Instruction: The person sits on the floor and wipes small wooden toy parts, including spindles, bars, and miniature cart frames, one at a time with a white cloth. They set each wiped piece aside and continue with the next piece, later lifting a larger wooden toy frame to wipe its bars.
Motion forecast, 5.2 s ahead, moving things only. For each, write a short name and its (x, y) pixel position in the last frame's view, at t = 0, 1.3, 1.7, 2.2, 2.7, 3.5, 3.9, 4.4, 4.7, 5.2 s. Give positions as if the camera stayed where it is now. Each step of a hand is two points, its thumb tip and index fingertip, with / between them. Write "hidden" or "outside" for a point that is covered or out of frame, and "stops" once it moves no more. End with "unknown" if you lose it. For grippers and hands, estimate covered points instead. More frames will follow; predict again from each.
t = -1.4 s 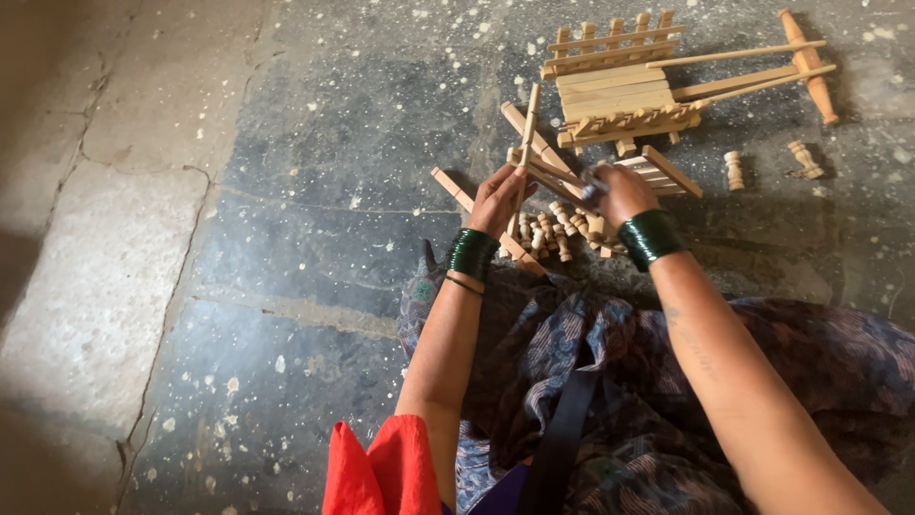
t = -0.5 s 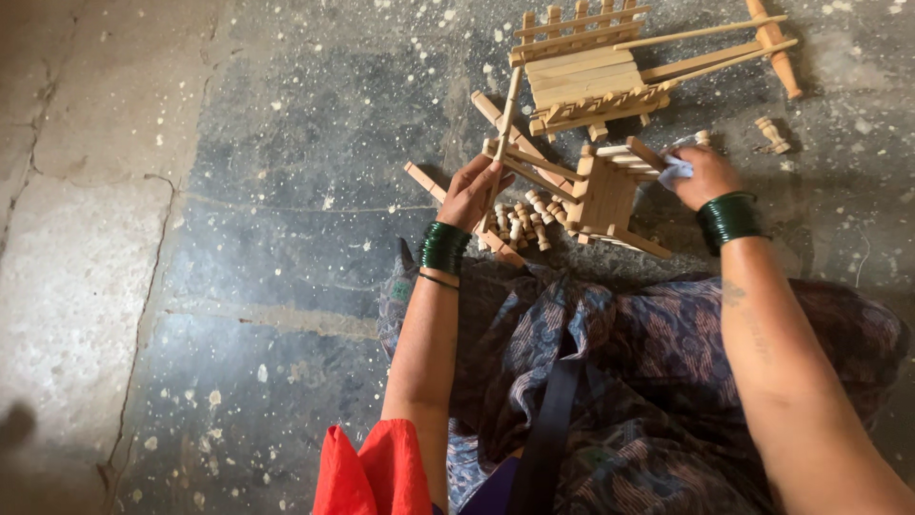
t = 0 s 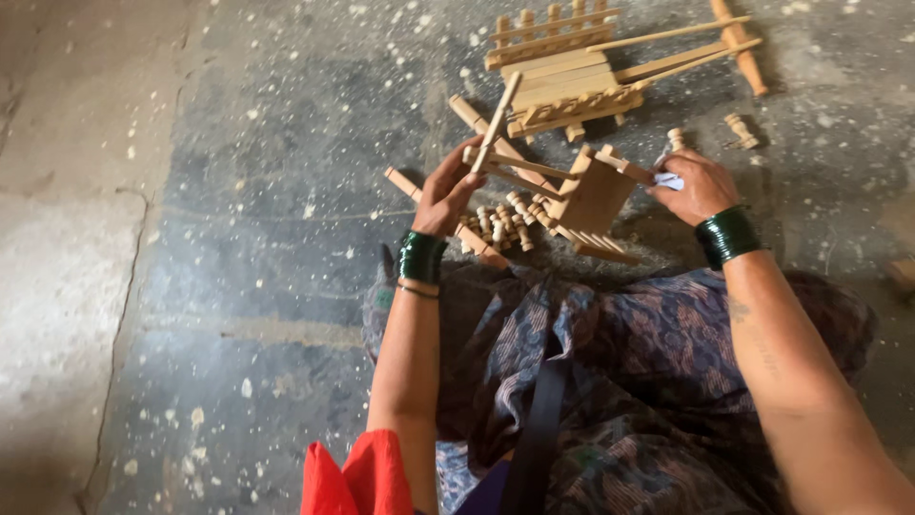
small wooden toy cart frame: (589, 193) (592, 183) (593, 182) (591, 182) (577, 186) (563, 184) (583, 182) (597, 161) (593, 160) (586, 163)
white cloth: (668, 177) (638, 148) (651, 171) (664, 159) (612, 171) (583, 181) (665, 168) (686, 171) (654, 200) (657, 202)
left hand: (474, 176)/(476, 136) (471, 172)/(465, 154) (475, 170)/(474, 150) (478, 175)/(477, 158) (456, 184)/(462, 173) (446, 182)/(447, 166) (449, 178)/(443, 161) (461, 164)/(462, 155) (452, 167)/(456, 167) (470, 183)/(434, 127)
right hand: (651, 188)/(660, 172) (652, 156)/(636, 152) (649, 180)/(637, 170) (677, 165)/(657, 153) (633, 178)/(607, 175) (598, 190)/(576, 193) (671, 175)/(667, 166) (678, 168)/(689, 153) (649, 193)/(653, 172) (654, 208)/(653, 194)

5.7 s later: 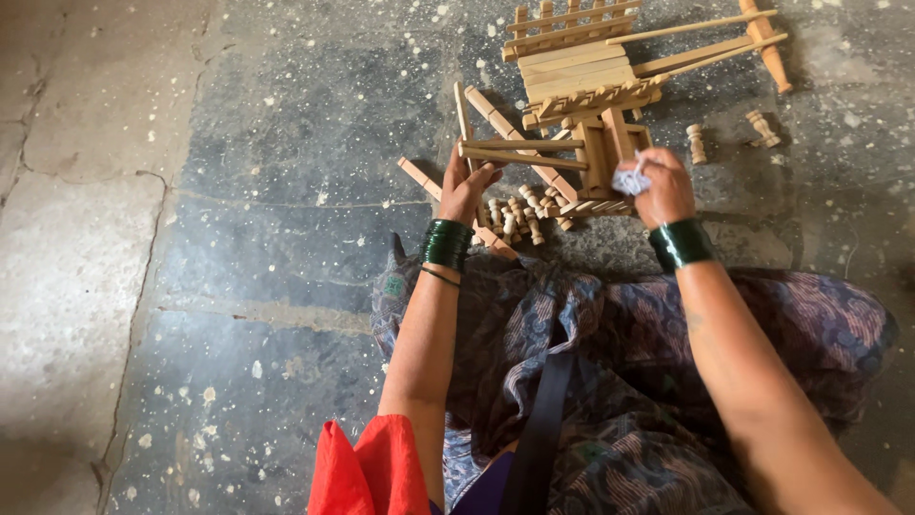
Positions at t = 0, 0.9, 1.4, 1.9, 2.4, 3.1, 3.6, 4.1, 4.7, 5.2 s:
small wooden toy cart frame: (598, 157) (598, 154) (582, 149) (582, 136) (579, 151) (637, 156) (616, 160) (616, 162) (649, 159) (634, 167)
white cloth: (631, 179) (632, 193) (592, 154) (595, 159) (579, 130) (583, 143) (537, 151) (538, 152) (589, 158) (510, 137)
left hand: (488, 167)/(469, 130) (491, 172)/(470, 131) (491, 172)/(470, 131) (488, 174)/(467, 133) (488, 174)/(467, 129) (496, 179)/(481, 122) (493, 182)/(475, 124) (490, 183)/(474, 126) (502, 181)/(492, 123) (512, 189)/(507, 136)
right hand: (637, 177)/(625, 172) (637, 197)/(622, 195) (596, 153)/(581, 149) (604, 161)/(587, 155) (584, 130)/(574, 122) (592, 148)/(587, 128) (538, 156)/(535, 137) (540, 169)/(541, 139) (590, 167)/(581, 144) (493, 131)/(491, 121)

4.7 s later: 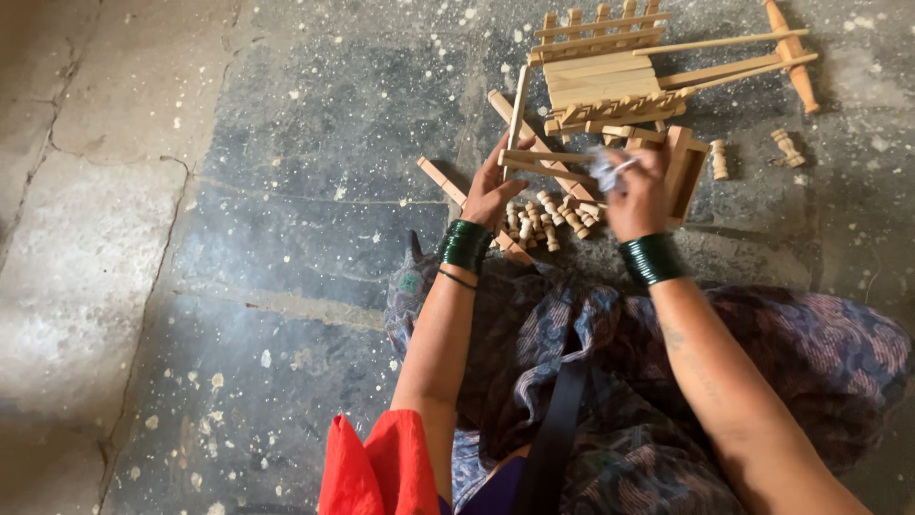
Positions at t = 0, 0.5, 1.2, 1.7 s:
small wooden toy cart frame: (669, 172) (653, 179) (616, 196) (665, 169)
white cloth: (608, 167) (530, 142) (620, 75) (611, 175)
left hand: (519, 185)/(512, 127) (528, 194)/(526, 141) (525, 199)/(532, 138) (518, 192)/(516, 135)
right hand: (608, 176)/(601, 153) (513, 135)/(512, 125) (620, 67)/(612, 49) (600, 176)/(598, 163)

